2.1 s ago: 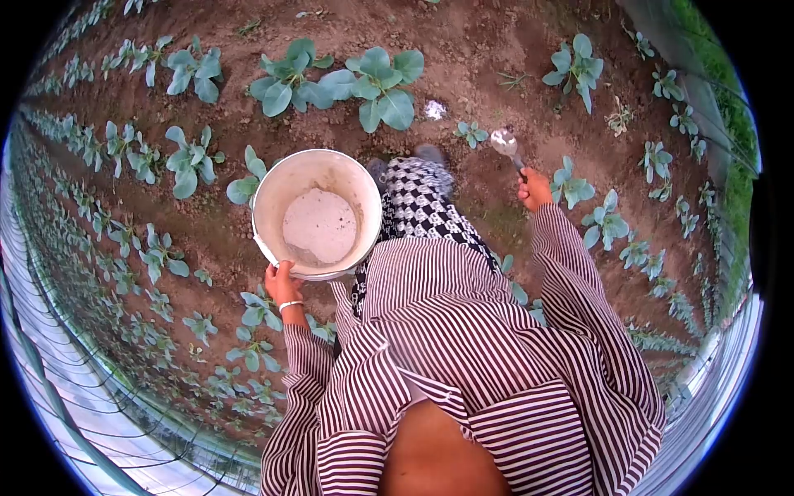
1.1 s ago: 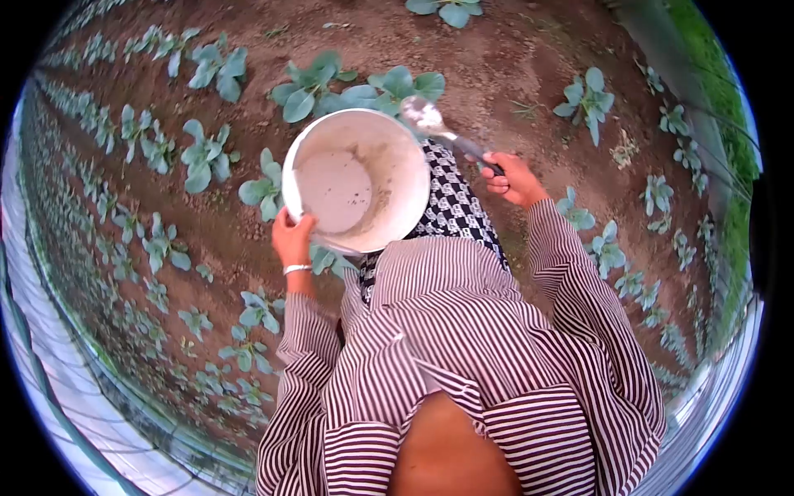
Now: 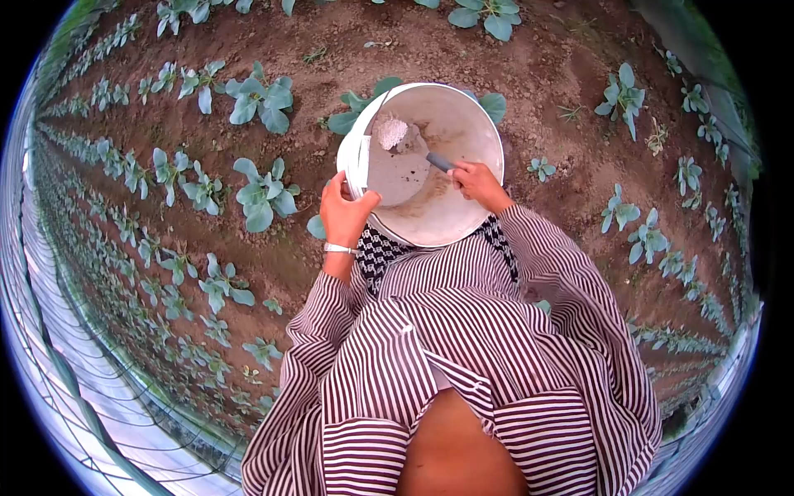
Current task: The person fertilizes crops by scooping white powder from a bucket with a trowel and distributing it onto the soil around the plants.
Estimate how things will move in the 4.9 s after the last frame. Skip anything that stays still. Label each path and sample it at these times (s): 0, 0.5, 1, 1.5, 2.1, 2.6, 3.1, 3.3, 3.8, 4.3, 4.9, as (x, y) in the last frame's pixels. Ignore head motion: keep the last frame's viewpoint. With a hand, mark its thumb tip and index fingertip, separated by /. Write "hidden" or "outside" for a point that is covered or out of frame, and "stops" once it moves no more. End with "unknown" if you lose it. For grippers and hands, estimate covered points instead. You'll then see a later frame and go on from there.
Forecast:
white plastic bucket: (422, 165) (327, 172) (290, 202) (295, 227) (296, 221) (272, 200) (274, 196) (276, 186) (268, 156) (266, 126) (207, 125)
metal scoop with gray handle: (421, 151) (404, 182) (428, 144) (425, 119) (427, 132) (466, 147) (453, 161) (462, 154) (348, 115) (298, 121) (243, 130)
left hand: (367, 195)/(346, 175) (285, 202)/(271, 192) (255, 246)/(253, 243) (269, 267)/(266, 262) (270, 264)/(269, 260) (246, 246)/(245, 243) (240, 239)/(235, 232) (243, 229)/(238, 222) (234, 197)/(227, 192) (219, 170)/(206, 150) (181, 145)/(175, 131)
right hand: (452, 171)/(449, 176) (430, 211)/(424, 206) (443, 166)/(439, 164) (432, 133)/(430, 135) (430, 139)/(431, 144) (475, 157)/(474, 163) (465, 171)/(462, 176) (473, 165)/(470, 169) (380, 134)/(374, 139) (303, 127)/(310, 137) (249, 148)/(255, 149)

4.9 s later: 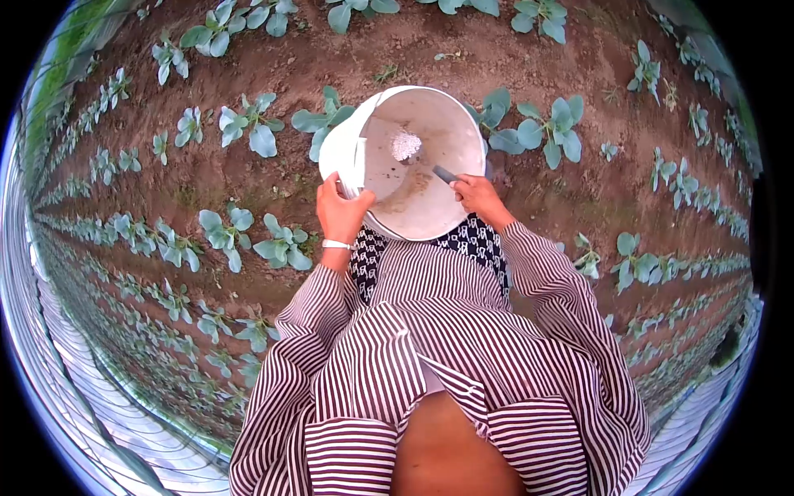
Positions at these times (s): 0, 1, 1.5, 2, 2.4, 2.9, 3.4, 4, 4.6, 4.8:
white plastic bucket: (404, 162) (285, 209) (281, 192) (285, 134) (246, 99) (180, 142) (178, 177) (168, 203) (164, 176) (164, 163)
metal scoop with gray handle: (429, 165) (462, 155) (452, 153) (358, 74) (293, 103) (212, 135) (221, 155) (255, 150) (250, 161) (257, 168)
left hand: (365, 194)/(335, 175) (260, 253)/(258, 252) (251, 237)/(246, 232) (242, 181)/(228, 177) (214, 145)/(201, 131) (163, 166)/(155, 156) (156, 208)/(154, 205) (151, 235)/(154, 236) (144, 202)/(145, 202) (141, 190)/(142, 187)
right hand: (453, 185)/(450, 185) (470, 169)/(471, 173) (465, 162)/(463, 168) (397, 76)/(394, 85) (301, 108)/(304, 115) (223, 154)/(225, 157) (229, 171)/(232, 172) (262, 158)/(263, 162) (255, 181)/(255, 187) (258, 192)/(267, 192)

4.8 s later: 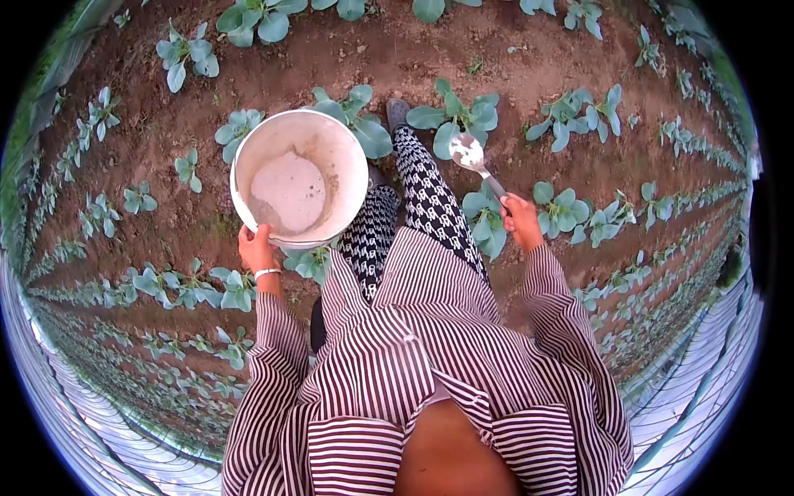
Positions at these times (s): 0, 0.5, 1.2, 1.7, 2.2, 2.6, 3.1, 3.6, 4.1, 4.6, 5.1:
white plastic bucket: (299, 177) (354, 161) (247, 199) (205, 218) (192, 259) (183, 257) (163, 248) (157, 211) (119, 227) (125, 233) (129, 250)
metal scoop with gray handle: (484, 172) (379, 155) (288, 175) (240, 213) (288, 183) (314, 191) (290, 198) (176, 167) (169, 192) (129, 229) (157, 220)
left hand: (266, 225)/(257, 220) (342, 204)/(297, 189) (231, 235)/(210, 220) (187, 254)/(176, 250) (175, 297)/(175, 295) (174, 297)/(175, 297) (156, 291)/(158, 288) (138, 257)/(135, 252) (119, 263)/(110, 249) (116, 260)/(111, 253) (118, 278)/(117, 274)
right hand: (504, 199)/(500, 197) (388, 157)/(395, 165) (314, 188)/(316, 194) (263, 232)/(266, 224) (289, 184)/(290, 189) (324, 201)/(325, 206) (303, 206)/(302, 211) (194, 169)/(197, 174) (175, 201)/(179, 204) (138, 243)/(141, 241) (164, 234)/(166, 237)

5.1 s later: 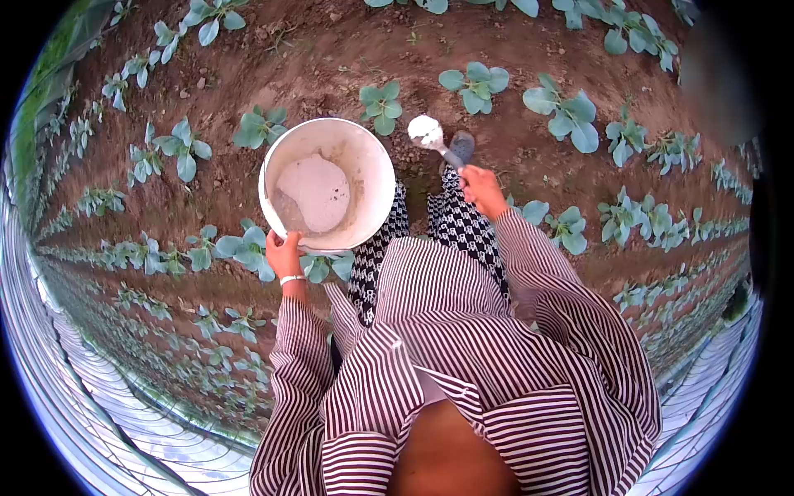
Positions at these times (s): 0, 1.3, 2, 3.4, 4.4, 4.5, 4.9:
white plastic bucket: (328, 186) (287, 163) (332, 174) (201, 242) (195, 227) (197, 224) (201, 216)
metal scoop with gray handle: (443, 149) (409, 106) (358, 146) (336, 170) (345, 189) (346, 191) (380, 227)
left hand: (294, 232)/(281, 226) (250, 213)/(239, 205) (276, 219)/(250, 191) (184, 279)/(186, 277) (177, 265)/(177, 261) (176, 260)/(177, 256) (177, 250)/(178, 245)
right hand: (462, 172)/(460, 177) (451, 139)/(447, 141) (371, 156)/(374, 162) (344, 182)/(347, 187) (355, 204)/(354, 208) (355, 212)/(354, 215) (388, 248)/(384, 248)

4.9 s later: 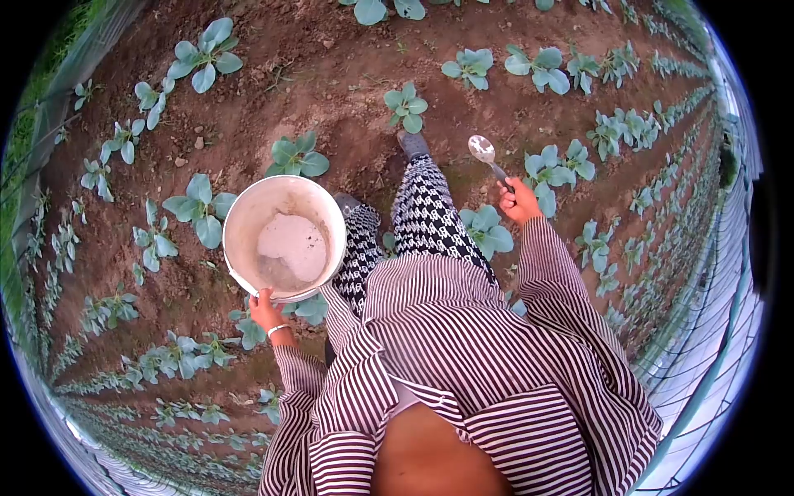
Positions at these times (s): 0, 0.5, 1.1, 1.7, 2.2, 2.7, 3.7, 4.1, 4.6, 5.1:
white plastic bucket: (284, 238) (280, 230) (264, 278) (261, 234) (291, 180) (311, 187) (187, 286) (174, 317) (165, 318) (155, 303)
metal scoop with gray handle: (493, 165) (512, 129) (467, 123) (480, 178) (359, 166) (324, 175) (228, 271) (262, 226) (262, 231) (260, 249)
left hand: (264, 288)/(259, 285) (276, 285)/(272, 285) (266, 325)/(266, 326) (243, 286)/(238, 284) (256, 238)/(234, 232) (275, 247)/(243, 230) (173, 322)/(166, 319) (170, 356)/(171, 355) (165, 355)/(167, 355) (149, 341)/(150, 338)
right hand: (507, 178)/(502, 182) (528, 140)/(521, 145) (491, 142)/(482, 146) (500, 197)/(491, 198) (397, 175)/(397, 182) (332, 184)/(342, 184) (252, 287)/(252, 286) (266, 229)/(271, 233) (274, 244)/(277, 245) (273, 264)/(275, 265)

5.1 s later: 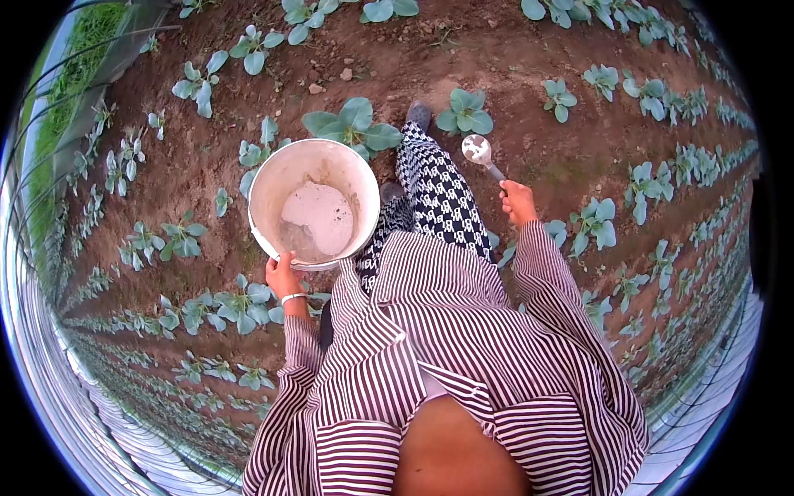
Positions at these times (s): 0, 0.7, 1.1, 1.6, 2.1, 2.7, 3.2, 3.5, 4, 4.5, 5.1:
white plastic bucket: (314, 203) (360, 175) (333, 184) (242, 221) (222, 258) (211, 269) (205, 265) (207, 260) (193, 231) (170, 229) (165, 255)
metal scoop with gray handle: (489, 165) (384, 175) (354, 172) (271, 221) (287, 209) (316, 203) (312, 212) (307, 190) (202, 222) (223, 207) (178, 257)
left hand: (287, 251)/(283, 251) (320, 228)/(296, 217) (298, 237)/(274, 221) (224, 254)/(210, 244) (203, 290)/(199, 286) (199, 307)/(201, 305) (197, 303)/(197, 301) (193, 292)/(193, 290) (182, 267)/(175, 264) (162, 267)/(152, 255) (156, 277)/(150, 270)
right hand: (503, 181)/(500, 184) (396, 178)/(406, 187) (373, 179)/(378, 185) (293, 239)/(295, 233) (301, 224)/(302, 227) (325, 216)/(329, 219) (323, 221)/(324, 225) (318, 201)/(318, 206) (215, 224)/(220, 228) (230, 213)/(233, 218) (186, 271)/(192, 266)

